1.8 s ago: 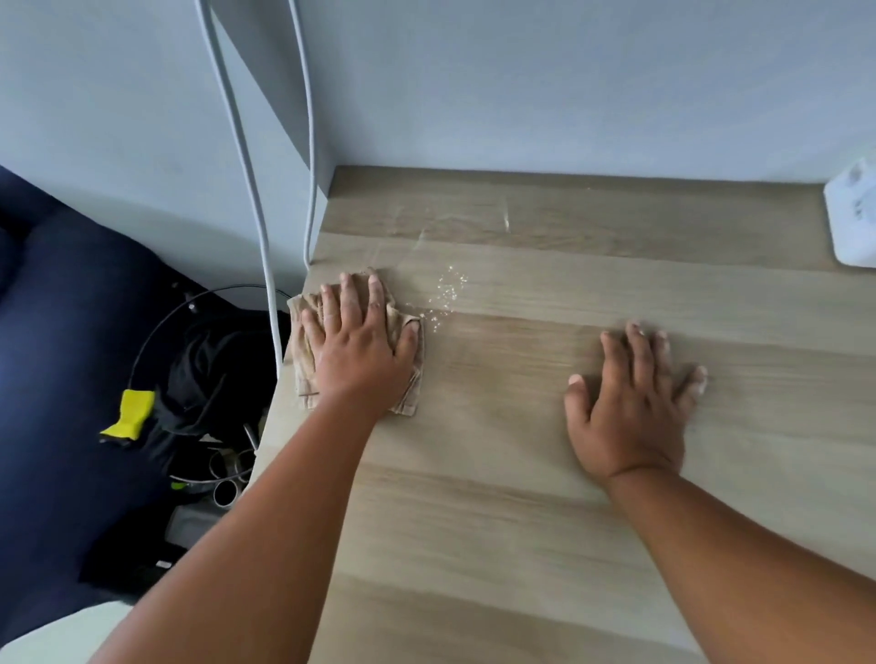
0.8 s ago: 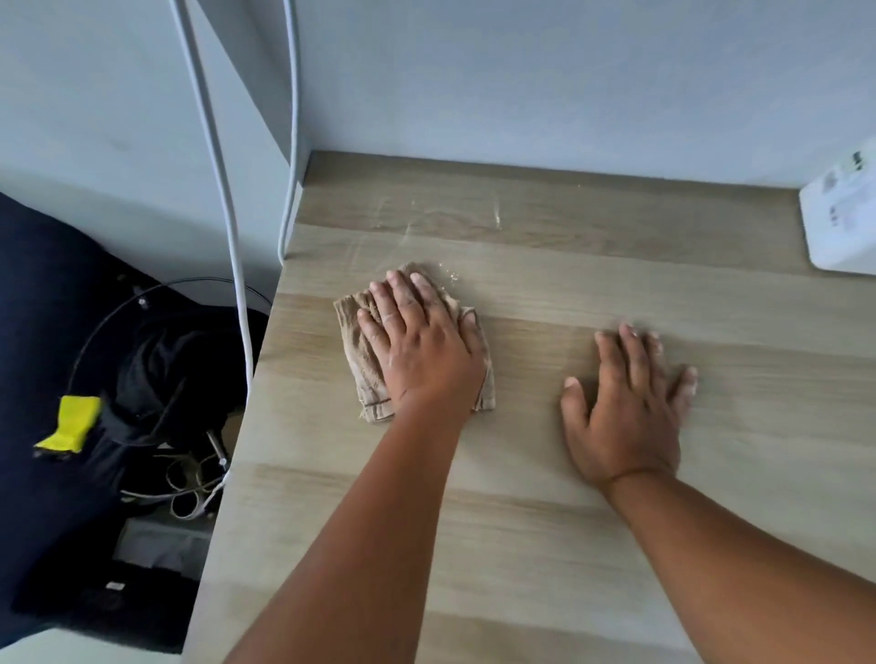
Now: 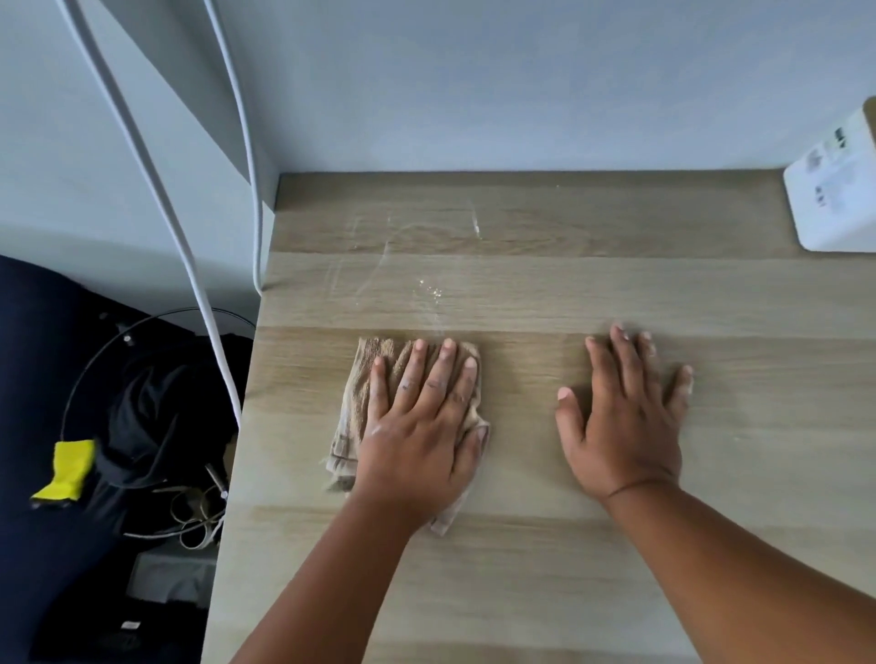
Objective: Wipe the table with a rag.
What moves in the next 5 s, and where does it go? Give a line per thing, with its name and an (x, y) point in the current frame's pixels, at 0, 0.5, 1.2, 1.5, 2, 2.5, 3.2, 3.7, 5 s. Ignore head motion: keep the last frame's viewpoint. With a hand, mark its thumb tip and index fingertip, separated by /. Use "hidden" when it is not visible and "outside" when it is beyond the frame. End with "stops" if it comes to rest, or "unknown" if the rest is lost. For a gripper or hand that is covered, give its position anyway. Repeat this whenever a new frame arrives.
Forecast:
beige striped rag: (409, 424) (405, 333) (372, 338) (387, 269) (433, 438) (442, 247) (451, 255) (504, 254) (363, 364)
left hand: (475, 425)/(462, 361) (466, 323)/(440, 270) (434, 322)/(405, 269) (447, 252)/(419, 207) (500, 442)/(479, 375) (502, 235)/(474, 192) (509, 227)/(469, 187) (555, 262)/(562, 217) (421, 347)/(395, 292)

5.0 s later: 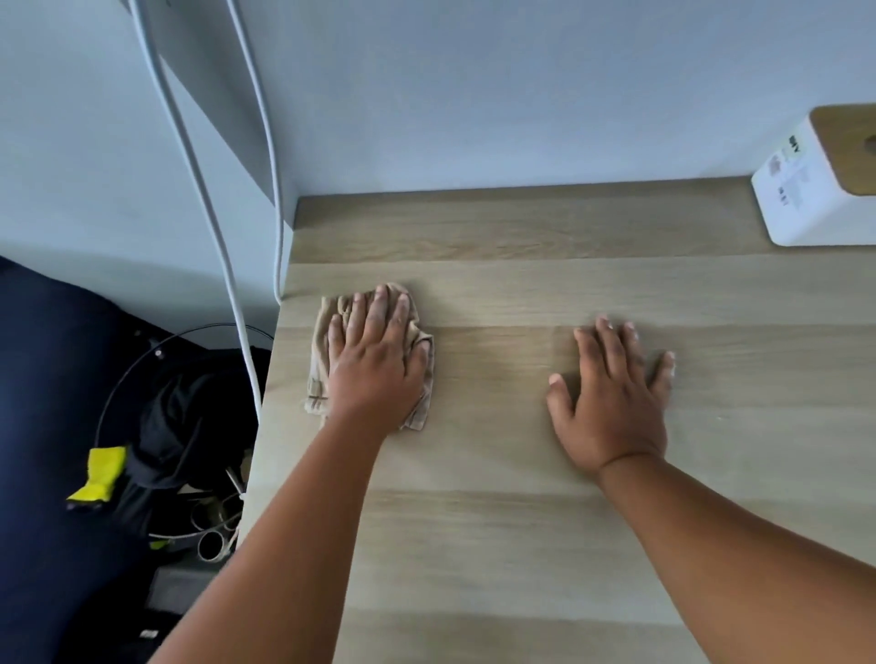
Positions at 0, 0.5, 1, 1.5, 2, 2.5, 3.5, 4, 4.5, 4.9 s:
beige striped rag: (370, 359) (429, 469) (558, 558) (557, 577) (856, 450) (624, 446) (607, 256) (529, 326) (605, 270) (714, 410)
left hand: (422, 341)/(398, 294) (482, 444)/(436, 394) (575, 530)/(539, 461) (455, 467)/(438, 421) (505, 458)/(449, 407) (506, 460)/(449, 406) (505, 464)/(449, 408) (506, 466)/(450, 410) (507, 465)/(449, 410) (514, 467)/(453, 411)
right hand: (559, 378)/(584, 336) (557, 381)/(578, 338) (606, 501)/(601, 458) (502, 589)/(492, 513) (800, 446)/(816, 396) (577, 443)/(582, 384) (571, 247)/(599, 216) (507, 336)/(487, 302) (569, 262)/(575, 224) (673, 411)/(667, 358)

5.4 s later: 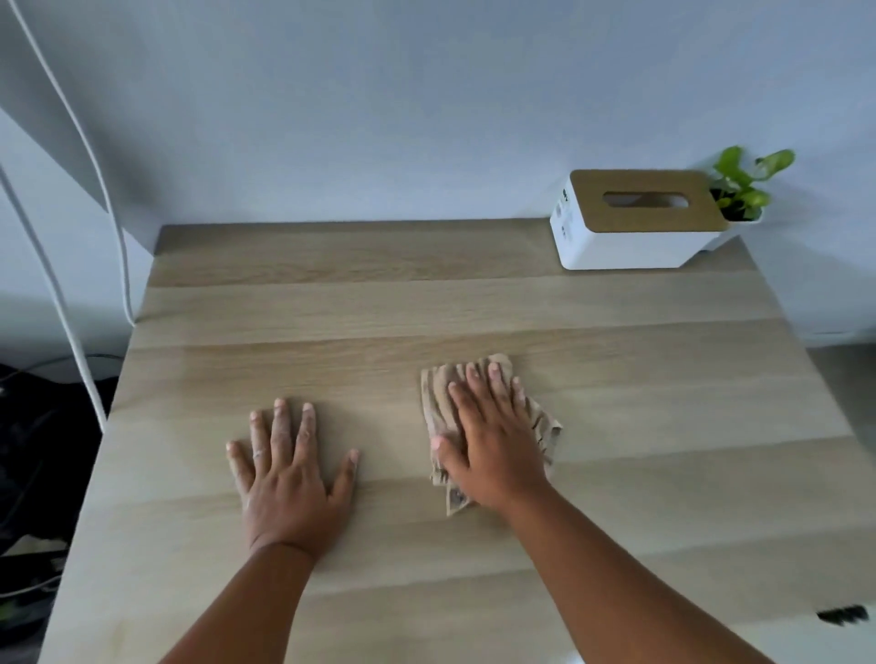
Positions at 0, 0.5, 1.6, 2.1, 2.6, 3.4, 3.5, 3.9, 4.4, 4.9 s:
beige striped rag: (486, 429) (642, 447) (506, 521) (646, 503) (500, 567) outside outside (855, 530) (795, 395) (755, 309)
left hand: (352, 452)/(305, 409) (352, 450)/(304, 407) (350, 453)/(302, 408) (351, 451)/(303, 409) (353, 452)/(301, 411) (594, 462)/(531, 409) (606, 448)/(541, 393) (613, 418)/(556, 363) stops
right hand: (442, 438)/(456, 386) (607, 438)/(629, 415) (449, 521)/(479, 459) (603, 495)/(622, 454) (453, 590)/(463, 513) (845, 542)/(844, 498) (837, 547)/(840, 498) (798, 525)/(813, 472) (750, 389)/(756, 354) (720, 298)/(730, 272)

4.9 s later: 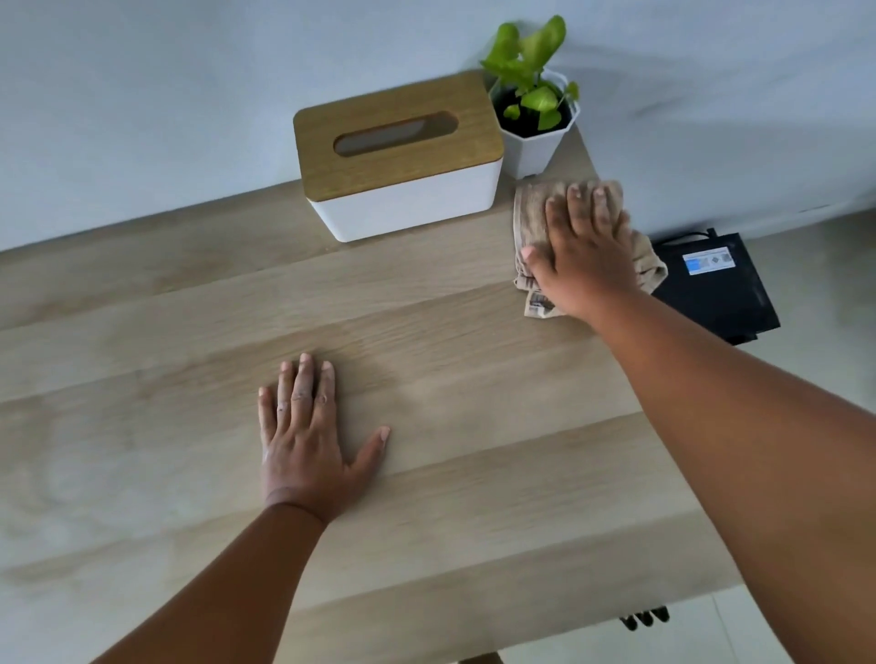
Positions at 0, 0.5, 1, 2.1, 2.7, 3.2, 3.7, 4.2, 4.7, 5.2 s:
beige striped rag: (584, 249) (622, 485) (546, 287) (440, 324) (447, 392) (430, 351) (504, 467) (475, 452) (622, 452) (544, 525)
left hand: (380, 426)/(321, 366) (380, 426)/(320, 367) (380, 426)/(319, 365) (357, 419)/(319, 369) (357, 420)/(320, 368) (357, 421)/(316, 369) (356, 420)/(316, 367) (358, 422)/(319, 367) (362, 423)/(320, 367) (367, 423)/(320, 369)
right hand: (535, 244)/(558, 201) (570, 507)/(588, 438) (492, 292)/(512, 247) (390, 345)/(408, 292) (389, 409)/(403, 352) (384, 373)/(393, 322) (448, 484)/(458, 411) (427, 479)/(438, 418) (569, 448)/(601, 396) (505, 557)/(507, 487)

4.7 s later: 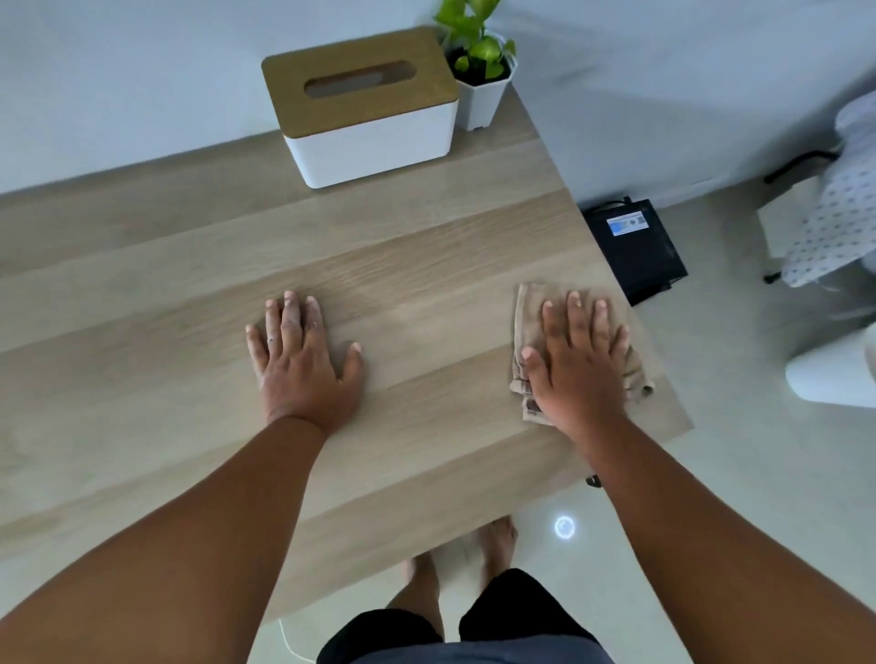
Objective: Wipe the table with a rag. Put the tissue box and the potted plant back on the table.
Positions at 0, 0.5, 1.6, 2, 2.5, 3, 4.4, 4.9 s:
beige striped rag: (576, 353) (520, 421) (621, 405) (624, 400) (585, 383) stops
white tissue box with wooden lid: (363, 104) (363, 104) (363, 104) (363, 104) (363, 104) (363, 104) (357, 97) (268, 123)
left hand: (351, 346)/(304, 302) (356, 347)/(305, 304) (356, 346)/(306, 304) (357, 356)/(319, 308) (343, 323)/(302, 294) (313, 203)/(271, 192) (328, 130)/(259, 100) (236, 164)/(149, 129)
right hand: (534, 349)/(556, 306) (491, 444)/(487, 387) (580, 417)/(586, 365) (563, 404)/(575, 355) (506, 324)/(533, 280) (457, 182)/(488, 146) (402, 112)/(448, 78) (320, 143)/(368, 97)

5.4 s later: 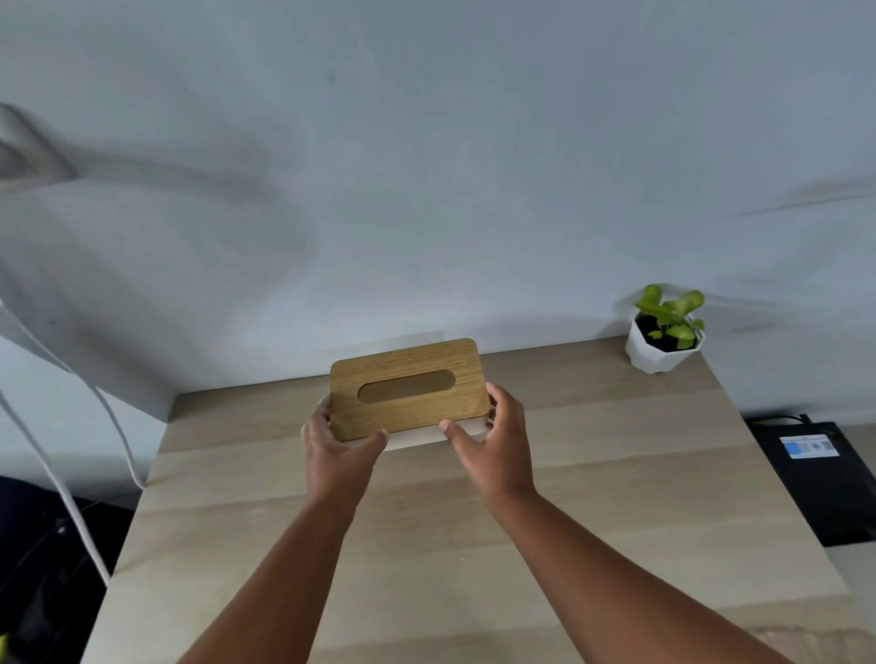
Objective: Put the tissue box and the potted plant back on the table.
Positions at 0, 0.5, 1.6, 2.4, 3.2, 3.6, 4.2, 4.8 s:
beige striped rag: (814, 646) (814, 646) (814, 646) (814, 646) (814, 646) outside (715, 604) (606, 419)
white tissue box with wooden lid: (409, 393) (379, 380) stops
left hand: (380, 430)/(333, 397) (346, 415)/(308, 381) (356, 401)/(317, 374) (374, 461)/(348, 416) (520, 619)/(481, 562) (528, 597)/(481, 543) (460, 531)/(415, 493) (450, 522)/(403, 478)
right hand: (445, 422)/(489, 384) (405, 408)/(446, 375) (411, 396)/(450, 365) (477, 471)/(519, 430) outside/(795, 638) outside (680, 612)/(684, 553) (563, 425)/(573, 390)

